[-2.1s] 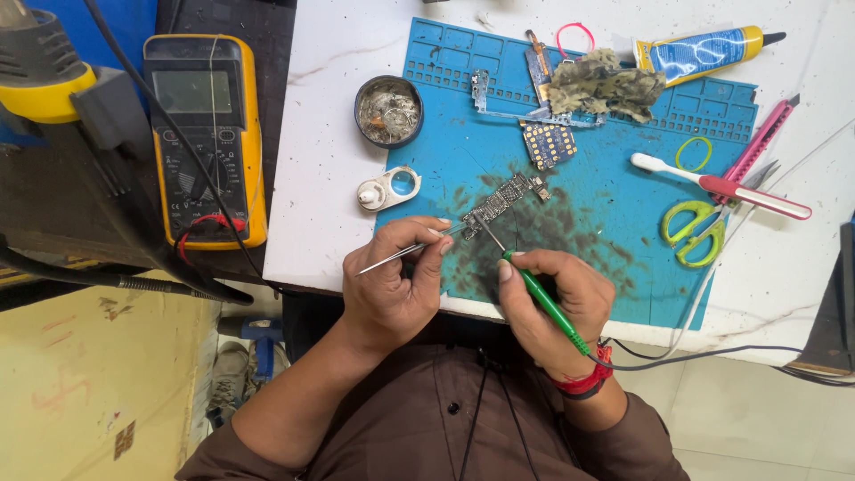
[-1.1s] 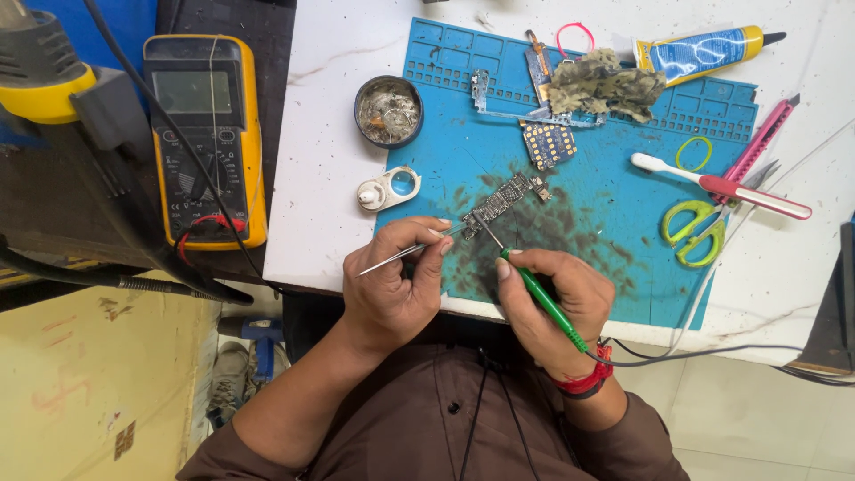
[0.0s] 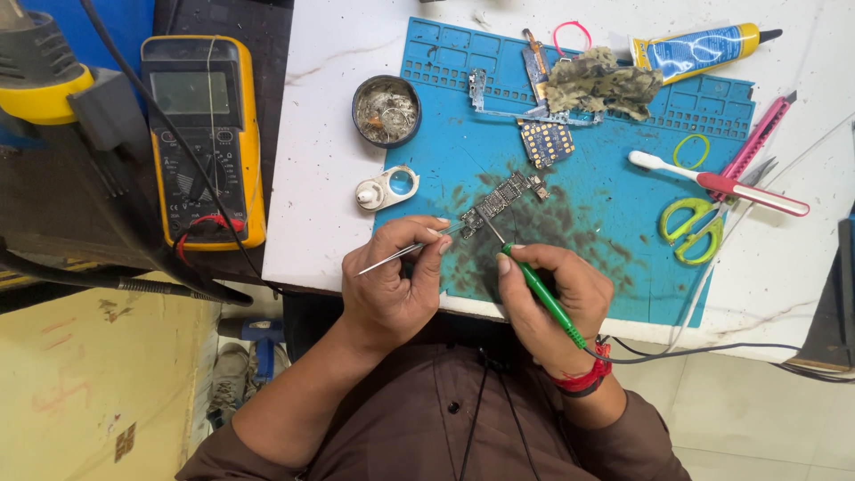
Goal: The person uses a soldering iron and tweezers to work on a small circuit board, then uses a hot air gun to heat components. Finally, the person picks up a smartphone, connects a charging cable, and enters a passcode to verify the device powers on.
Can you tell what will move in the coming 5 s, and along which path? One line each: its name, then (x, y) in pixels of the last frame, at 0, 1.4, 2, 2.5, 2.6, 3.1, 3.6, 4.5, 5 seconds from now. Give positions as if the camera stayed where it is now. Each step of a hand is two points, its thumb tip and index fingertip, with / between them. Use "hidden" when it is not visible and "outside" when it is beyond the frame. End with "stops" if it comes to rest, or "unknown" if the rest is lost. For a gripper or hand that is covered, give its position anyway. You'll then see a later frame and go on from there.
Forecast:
green soldering iron: (538, 289) (571, 281) (525, 267) (580, 288) (573, 286) (565, 288) stops
metal tweezers: (410, 249) (401, 248) (389, 238) (417, 231) (418, 231) (420, 237) stops
small narrow circuit board: (500, 198) (500, 198) (489, 229) (508, 235) stops
left hand: (446, 237)/(427, 233) (438, 240)/(420, 234) (429, 235)/(413, 224) (456, 228)/(442, 222) (459, 228)/(445, 223) (461, 231)/(446, 226) stops
right hand: (506, 258)/(517, 252) (538, 243)/(530, 220) (491, 246)/(501, 211) (546, 257)/(557, 242) (539, 258)/(554, 248) (526, 257)/(542, 253) stops

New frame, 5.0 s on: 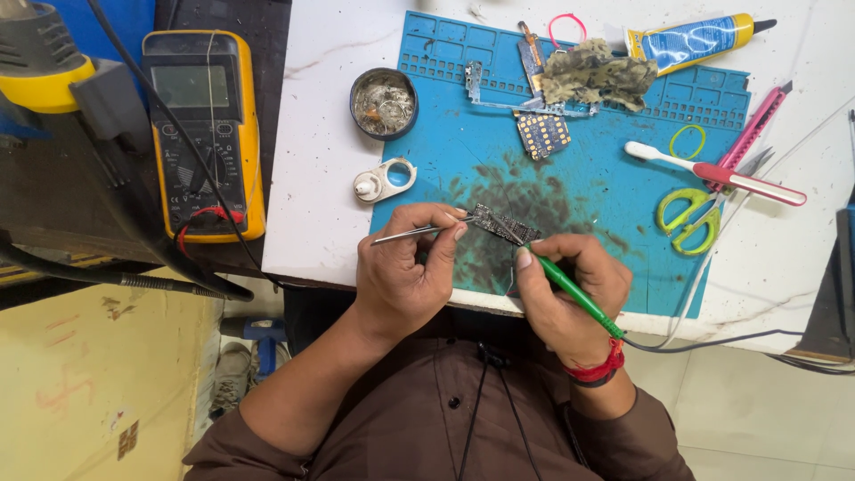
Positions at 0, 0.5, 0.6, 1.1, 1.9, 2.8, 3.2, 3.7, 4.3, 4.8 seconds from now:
green soldering iron: (564, 281) (563, 283) (563, 283) (576, 280) (618, 290) (573, 274) stops
right hand: (527, 250)/(542, 247) (524, 252)/(538, 250) (524, 252)/(539, 250) (538, 245)/(554, 241) (567, 234)/(580, 218) (545, 245)/(558, 230) (540, 250)/(553, 243) stops

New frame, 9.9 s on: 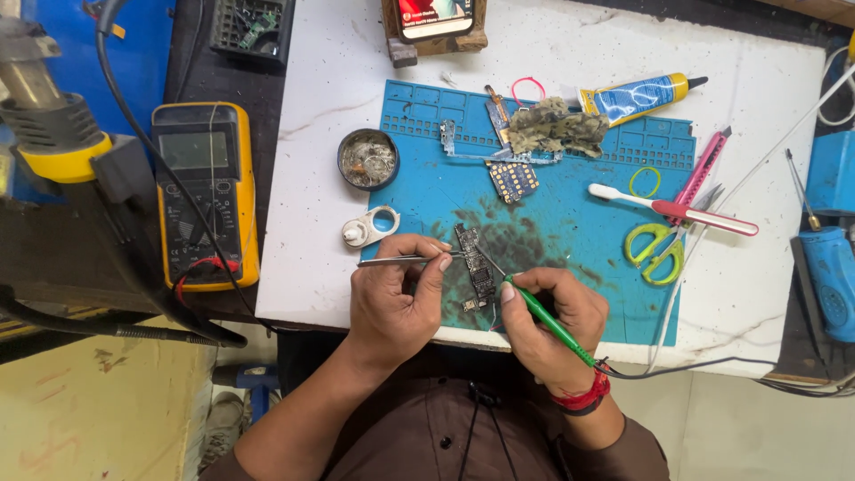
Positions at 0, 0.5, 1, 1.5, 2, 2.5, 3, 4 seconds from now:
green soldering iron: (541, 314) (542, 312) (548, 313) (542, 310) (542, 311) (548, 307) (513, 301) (507, 304)
metal tweezers: (409, 259) (410, 259) (409, 258) (410, 259) (411, 259) (410, 258) (380, 266) (298, 192)
left hand: (444, 256)/(433, 249) (444, 255)/(435, 250) (445, 255)/(434, 250) (446, 256)/(435, 251) (446, 257)/(437, 250) (446, 255)/(436, 249) (419, 259)/(401, 252) (342, 182)/(328, 173)
right hand: (510, 285)/(521, 281) (512, 284)/(524, 279) (515, 284)/(528, 280) (512, 282)/(525, 277) (511, 281)/(524, 276) (515, 275)/(529, 268) (477, 281)/(486, 247) (469, 282)/(492, 246)

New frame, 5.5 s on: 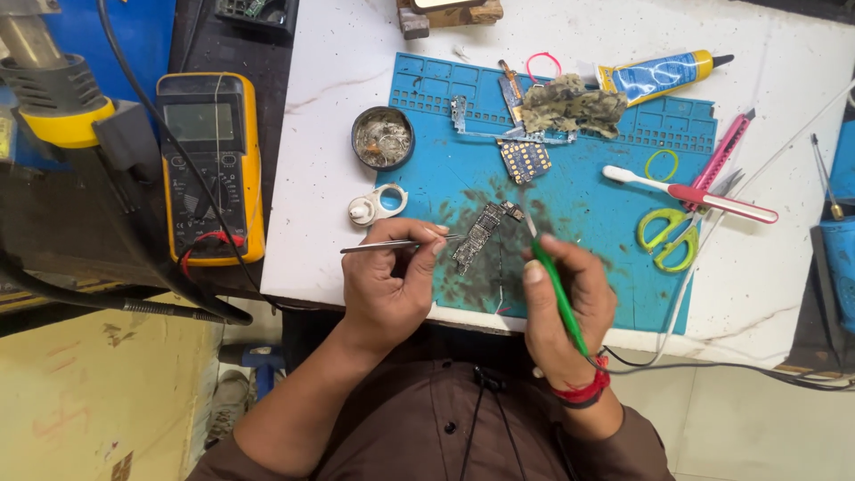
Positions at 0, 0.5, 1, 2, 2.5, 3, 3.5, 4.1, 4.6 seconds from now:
green soldering iron: (556, 287) (514, 283) (548, 308) (538, 317) stops
right hand: (535, 268)/(548, 247) (466, 279)/(502, 230) (524, 279)/(541, 252) (509, 287)/(520, 281) stops

